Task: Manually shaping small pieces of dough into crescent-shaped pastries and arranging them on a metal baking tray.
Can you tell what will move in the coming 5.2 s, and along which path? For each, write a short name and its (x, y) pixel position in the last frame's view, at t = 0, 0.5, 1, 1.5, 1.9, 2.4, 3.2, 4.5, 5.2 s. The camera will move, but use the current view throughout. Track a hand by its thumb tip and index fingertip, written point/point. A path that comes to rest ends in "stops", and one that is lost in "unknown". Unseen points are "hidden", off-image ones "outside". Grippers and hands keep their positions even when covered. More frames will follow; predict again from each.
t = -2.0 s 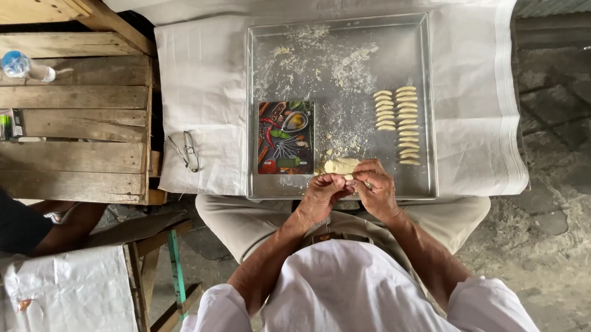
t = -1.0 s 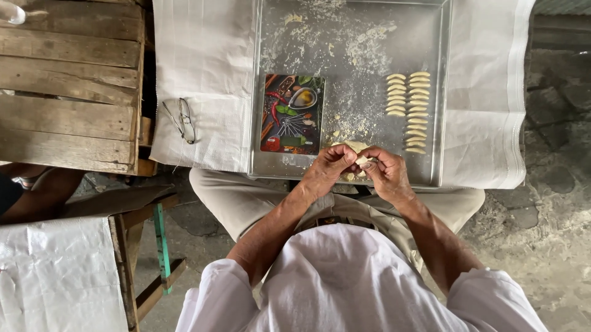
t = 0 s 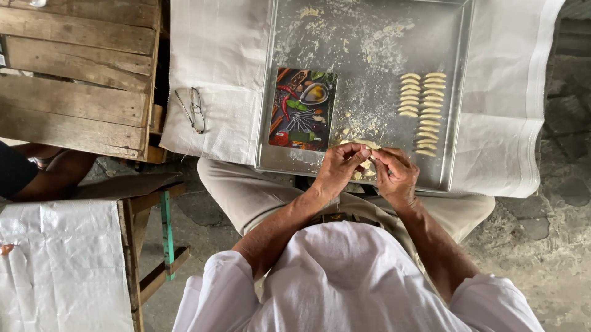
small dough piece: (370, 153) (369, 157) (367, 163) (369, 167) (372, 170) (371, 171) (358, 160) (374, 152) (364, 168)
left hand: (371, 151)/(372, 150) (368, 150)/(371, 155) (366, 153)/(365, 162) (369, 160)/(370, 167) (379, 162)/(373, 169) (375, 162)/(374, 174) (351, 153)/(355, 159) (348, 180)/(328, 156) (363, 161)/(366, 166)
right hand: (375, 154)/(373, 152) (370, 156)/(372, 154) (365, 159)/(367, 159) (369, 166)/(369, 160) (372, 167)/(375, 166) (367, 172)/(371, 161) (361, 162)/(359, 148) (372, 153)/(372, 149) (360, 168)/(362, 160)

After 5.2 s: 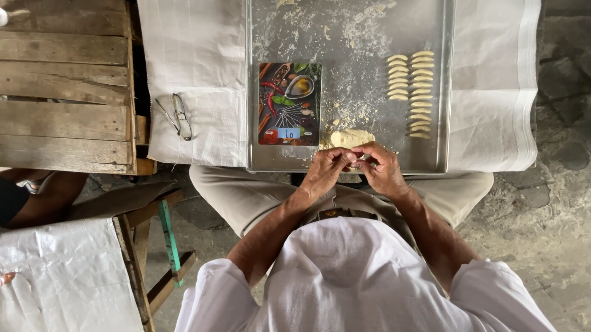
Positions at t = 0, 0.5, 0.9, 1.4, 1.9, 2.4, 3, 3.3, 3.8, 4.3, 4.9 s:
small dough piece: (356, 160) (362, 159) (360, 157) (361, 152) (363, 156) (364, 154) (350, 156) (346, 152) (355, 152) (358, 156) (358, 143)
left hand: (353, 152)/(358, 158) (359, 159)/(362, 157) (358, 154)/(362, 149) (361, 158)/(362, 143) (364, 156)/(365, 146) (370, 152)/(370, 151) (361, 154)/(363, 158) (351, 146)/(354, 153) (361, 159)/(356, 150) (361, 152)/(354, 151) (357, 146)/(359, 143)
right hand: (352, 160)/(353, 151) (358, 161)/(364, 149) (361, 149)/(351, 148) (360, 150)/(361, 152) (362, 151)/(358, 151) (365, 153)/(364, 146) (353, 158)/(348, 151) (353, 153)/(345, 144) (355, 150)/(351, 156) (354, 154)/(359, 151) (358, 142)/(357, 145)

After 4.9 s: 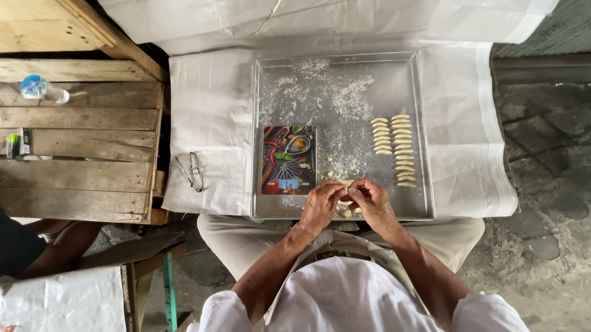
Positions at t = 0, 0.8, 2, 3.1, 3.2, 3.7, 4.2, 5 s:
small dough piece: (347, 189) (348, 195) (350, 197) (350, 187) (346, 187) (353, 184) (351, 189) (332, 184)
left hand: (347, 191)/(348, 189) (350, 195)/(350, 188) (346, 193)/(346, 198) (347, 197)/(349, 197) (346, 192)/(346, 192) (355, 182)/(357, 180) (357, 189)/(354, 189) (328, 180)/(331, 178)
right hand: (346, 187)/(346, 190) (346, 194)/(346, 194) (351, 193)/(350, 198) (347, 184)/(346, 177) (344, 188)/(343, 180) (357, 185)/(357, 182) (353, 192)/(350, 184) (341, 187)/(336, 180)

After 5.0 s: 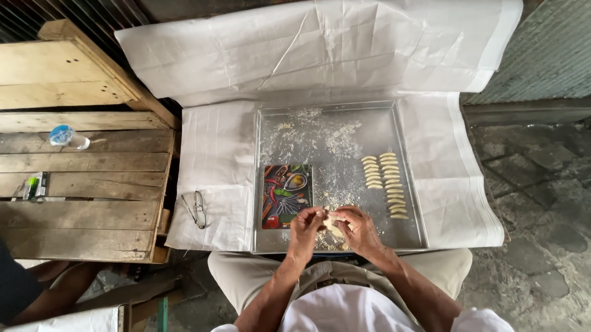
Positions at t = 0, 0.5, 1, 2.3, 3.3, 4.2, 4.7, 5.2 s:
small dough piece: (328, 217) (341, 217) (337, 218) (339, 214) (344, 211) (343, 221) (349, 223) (349, 226)
left hand: (323, 213)/(327, 212) (345, 219)/(344, 207) (340, 220)/(336, 219) (343, 215)/(339, 215) (346, 212)/(345, 203) (342, 225)/(350, 216) (355, 226)/(357, 219) (354, 228)/(353, 221)
right hand: (336, 220)/(332, 214) (336, 220)/(338, 206) (339, 220)/(336, 217) (344, 215)/(342, 218) (344, 212)/(335, 211) (344, 219)/(343, 197) (348, 220)/(349, 197) (351, 223)/(350, 204)

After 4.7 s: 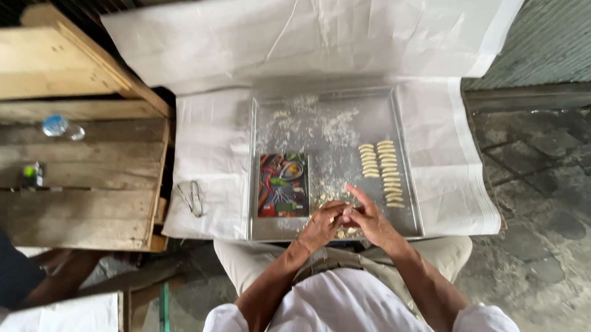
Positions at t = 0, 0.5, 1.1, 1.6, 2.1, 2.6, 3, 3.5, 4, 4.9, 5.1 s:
small dough piece: (345, 213) (346, 216) (344, 196) hidden hidden hidden hidden hidden hidden (332, 192) (330, 191)
left hand: (350, 216)/(352, 209) (350, 218)/(349, 211) (342, 193)/(343, 185) (362, 196)/(365, 181) (330, 167)/(357, 147) (321, 208)/(317, 154) (332, 166)/(339, 130) (312, 201)/(321, 149) (300, 166)/(339, 151) (300, 164)/(333, 148) (294, 174)/(325, 144)
right hand: (344, 211)/(345, 187) (347, 213)/(347, 194) (345, 203)/(348, 175) (323, 207)/(324, 164) (321, 208)/(331, 154) (318, 162)/(344, 123) (335, 155)/(359, 116) (315, 177)/(331, 135) (323, 175)/(332, 131) (329, 163)/(330, 131) (301, 215)/(295, 172)

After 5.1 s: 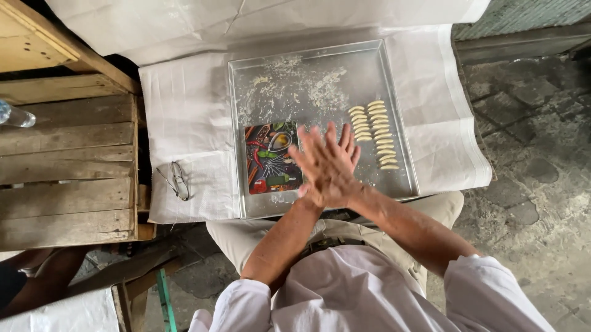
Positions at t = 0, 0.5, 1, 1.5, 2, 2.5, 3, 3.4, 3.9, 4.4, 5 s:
small dough piece: (327, 161) (320, 159) (338, 159) (345, 163) (348, 174) (364, 143) stops
large dough lump: (339, 184) (339, 184) (339, 184) (339, 184) (339, 184) (339, 184) (339, 184) (339, 184) (334, 180) (333, 181) (330, 177)
left hand: (288, 146)/(318, 110) (284, 136)/(319, 113) (331, 152)/(340, 148) (340, 159)/(344, 150) (341, 169)/(341, 158) (306, 175)/(309, 170) (300, 177)/(304, 172) (315, 185)/(312, 177) (325, 182)/(329, 175) stops
right hand: (301, 191)/(291, 144) (325, 168)/(328, 144) (348, 158)/(345, 156) (354, 165)/(352, 163) (353, 174)/(350, 174) (368, 144)/(369, 143) (365, 146)/(368, 144) (358, 154)/(355, 155) (338, 181)/(337, 176) (343, 178)/(337, 176) (334, 188)/(338, 177)

